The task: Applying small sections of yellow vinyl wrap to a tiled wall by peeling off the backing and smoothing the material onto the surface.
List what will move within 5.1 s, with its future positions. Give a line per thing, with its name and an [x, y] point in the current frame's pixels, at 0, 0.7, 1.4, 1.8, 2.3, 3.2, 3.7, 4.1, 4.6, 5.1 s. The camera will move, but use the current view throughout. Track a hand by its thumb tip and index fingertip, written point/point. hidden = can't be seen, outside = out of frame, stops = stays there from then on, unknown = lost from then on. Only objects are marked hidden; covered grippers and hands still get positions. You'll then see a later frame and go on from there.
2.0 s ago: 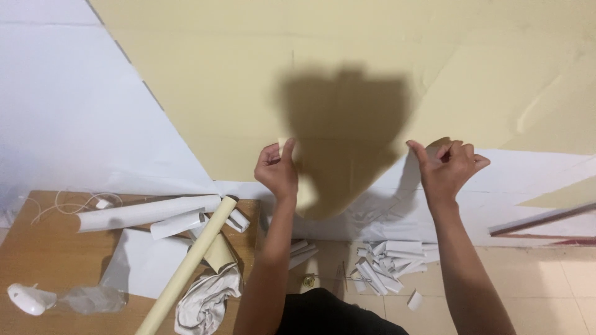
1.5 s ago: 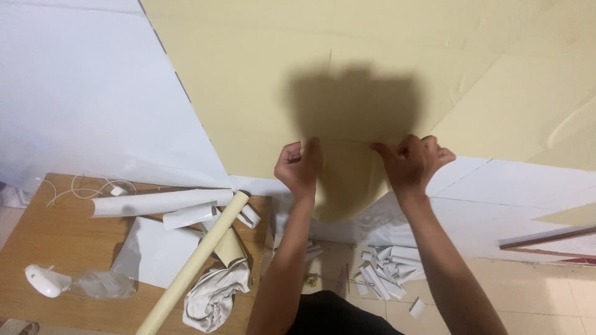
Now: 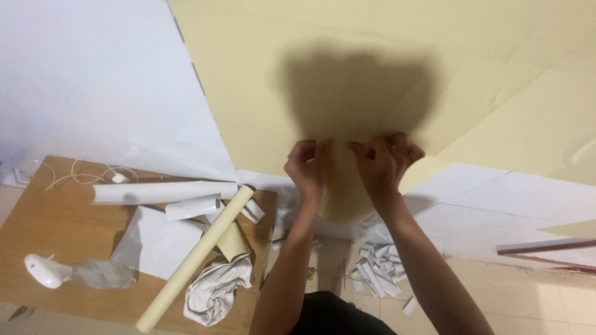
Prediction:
small yellow vinyl sheet: [356, 182] [350, 181] [348, 181] [351, 180] [359, 182] [374, 187] [376, 189] [376, 186] [375, 189] [371, 184]
right hand: [345, 137]/[369, 160] [337, 134]/[350, 156] [340, 136]/[343, 155] [353, 138]/[363, 159] [385, 146]/[406, 166] [398, 146]/[418, 162] [412, 158]/[418, 161] [452, 161]/[459, 170] [397, 149]/[409, 161] [447, 160]/[463, 175]

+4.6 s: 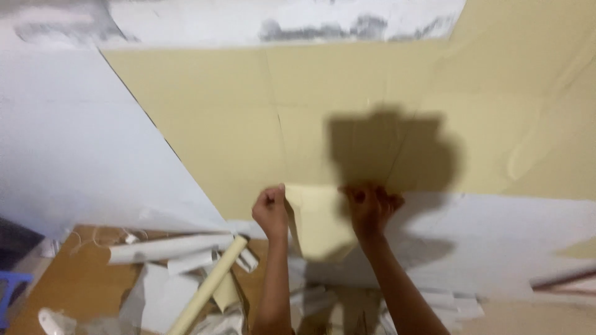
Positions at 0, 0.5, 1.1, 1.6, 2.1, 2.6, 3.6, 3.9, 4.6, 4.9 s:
small yellow vinyl sheet: [332, 221] [332, 218] [336, 217] [333, 221] [334, 232] stops
left hand: [279, 183]/[280, 193] [280, 184]/[280, 188] [278, 182]/[280, 185] [283, 190]/[278, 187] [268, 186]/[277, 188] [272, 193]/[280, 190] [285, 196]/[286, 192] [288, 200]/[285, 188] [282, 196]/[286, 194] [282, 196]/[287, 195]
right hand: [347, 183]/[357, 192] [402, 188]/[419, 200] [404, 182]/[420, 199] [390, 231]/[379, 224] [405, 227]/[393, 218] [396, 227]/[395, 216] [390, 210]/[389, 204] [391, 211]/[389, 205] [392, 213]/[390, 206] [395, 217]/[393, 209]

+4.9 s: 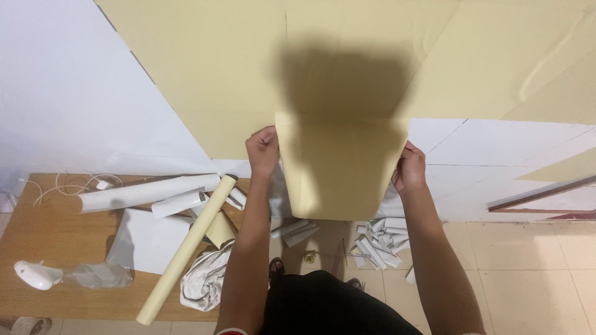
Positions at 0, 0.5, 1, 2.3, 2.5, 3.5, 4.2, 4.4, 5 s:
small yellow vinyl sheet: [337, 167] [338, 166] [338, 166] [341, 167] [341, 167] [337, 160] [337, 156] [338, 155] [337, 150]
right hand: [393, 149]/[392, 141] [390, 147]/[390, 143] [397, 145]/[396, 146] [407, 133]/[399, 131] [411, 134]/[402, 136] [396, 147]/[399, 139] [396, 141]/[399, 142] [395, 139]/[398, 142] [394, 135]/[395, 143]

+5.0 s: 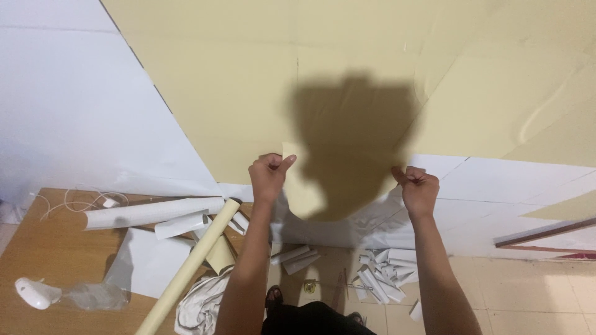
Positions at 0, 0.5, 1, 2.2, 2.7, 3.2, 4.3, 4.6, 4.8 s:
small yellow vinyl sheet: [341, 181] [343, 178] [335, 176] [327, 181] [331, 181] [329, 181] [332, 182] stops
right hand: [397, 169]/[398, 177] [394, 166]/[395, 183] [376, 167]/[388, 170] [335, 147]/[350, 162] [392, 151]/[412, 163] [354, 150]/[373, 160] [381, 154]/[401, 164] [393, 153]/[409, 164] [413, 154]/[427, 170]

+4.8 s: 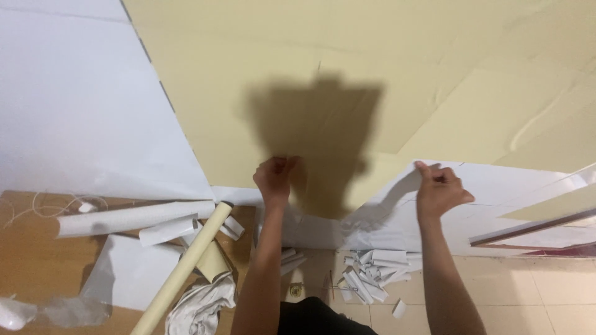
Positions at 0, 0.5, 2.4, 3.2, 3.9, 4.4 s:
small yellow vinyl sheet: [337, 184] [336, 187] [334, 179] [331, 184] [334, 189] [344, 202]
left hand: [294, 157]/[290, 168] [295, 159]/[291, 169] [294, 160]/[290, 167] [293, 157]/[289, 165] [287, 163]/[286, 167] [288, 177]/[293, 165]
right hand: [412, 161]/[426, 177] [387, 161]/[395, 177] [333, 213]/[328, 197] [368, 214]/[345, 199] [404, 197]/[403, 185] [390, 193]/[392, 181]

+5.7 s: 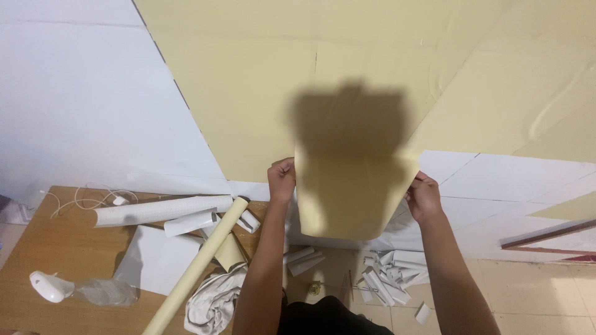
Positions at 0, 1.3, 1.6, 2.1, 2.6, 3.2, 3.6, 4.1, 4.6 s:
left hand: [294, 163]/[301, 163] [295, 168]/[301, 167] [294, 170]/[301, 169] [295, 170]/[301, 168] [290, 162]/[298, 166] [296, 173]/[297, 167] [297, 177]/[298, 171] [286, 162]/[299, 168] [301, 162]/[301, 167]
right hand: [403, 180]/[403, 172] [406, 180]/[401, 173] [407, 182]/[401, 175] [401, 187]/[399, 180] [401, 188]/[402, 183] [401, 188]/[402, 185] [405, 185]/[406, 182] [408, 190]/[411, 181] [419, 182]/[413, 178]

